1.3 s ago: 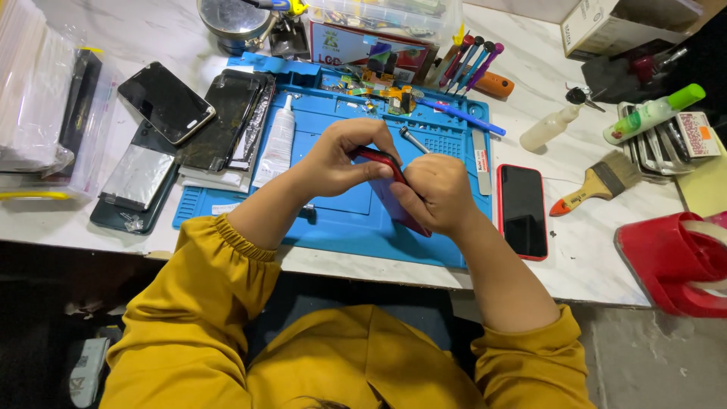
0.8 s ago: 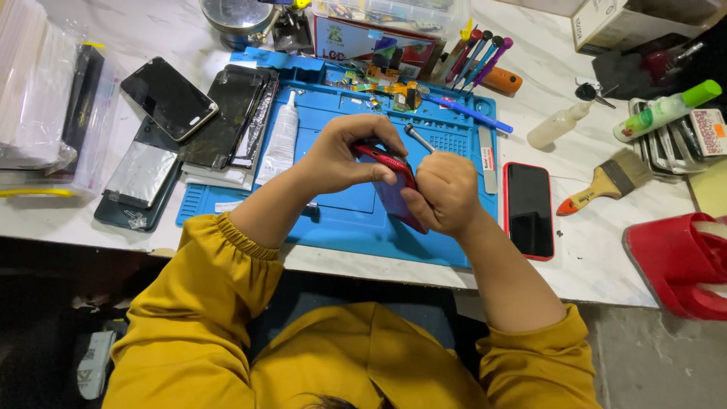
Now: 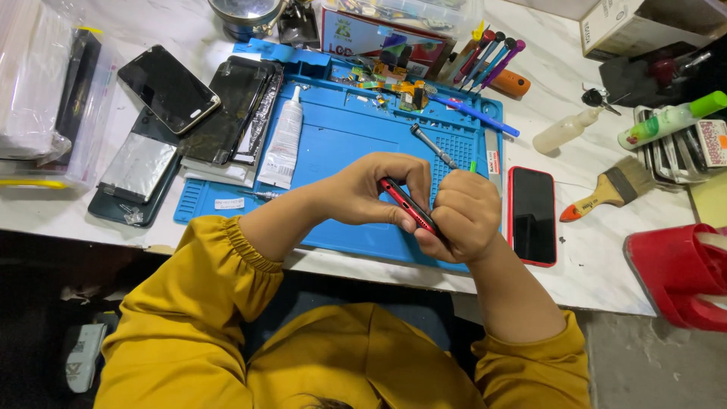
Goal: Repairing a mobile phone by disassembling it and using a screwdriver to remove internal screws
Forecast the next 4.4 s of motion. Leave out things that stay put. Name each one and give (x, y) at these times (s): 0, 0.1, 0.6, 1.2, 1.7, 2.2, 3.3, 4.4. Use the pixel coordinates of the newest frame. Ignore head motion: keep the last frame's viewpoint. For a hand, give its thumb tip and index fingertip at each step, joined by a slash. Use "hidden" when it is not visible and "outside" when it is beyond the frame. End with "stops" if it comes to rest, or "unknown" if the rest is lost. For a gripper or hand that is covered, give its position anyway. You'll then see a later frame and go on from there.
red smartphone under repair: (411, 210) (412, 210) (406, 208) (402, 194) (399, 193) (398, 143) (372, 186) (384, 187)
left hand: (418, 233)/(425, 211) (418, 234)/(422, 213) (418, 232)/(419, 214) (410, 197)/(414, 176) (420, 172)/(420, 155) (376, 100)/(377, 79) (387, 160)/(393, 157) (374, 218)/(414, 163)
right hand: (412, 240)/(440, 229) (411, 239)/(439, 231) (417, 237)/(436, 231) (402, 217)/(433, 212) (406, 176)/(421, 198) (399, 159)/(405, 144) (399, 186)/(399, 178) (503, 254)/(540, 221)

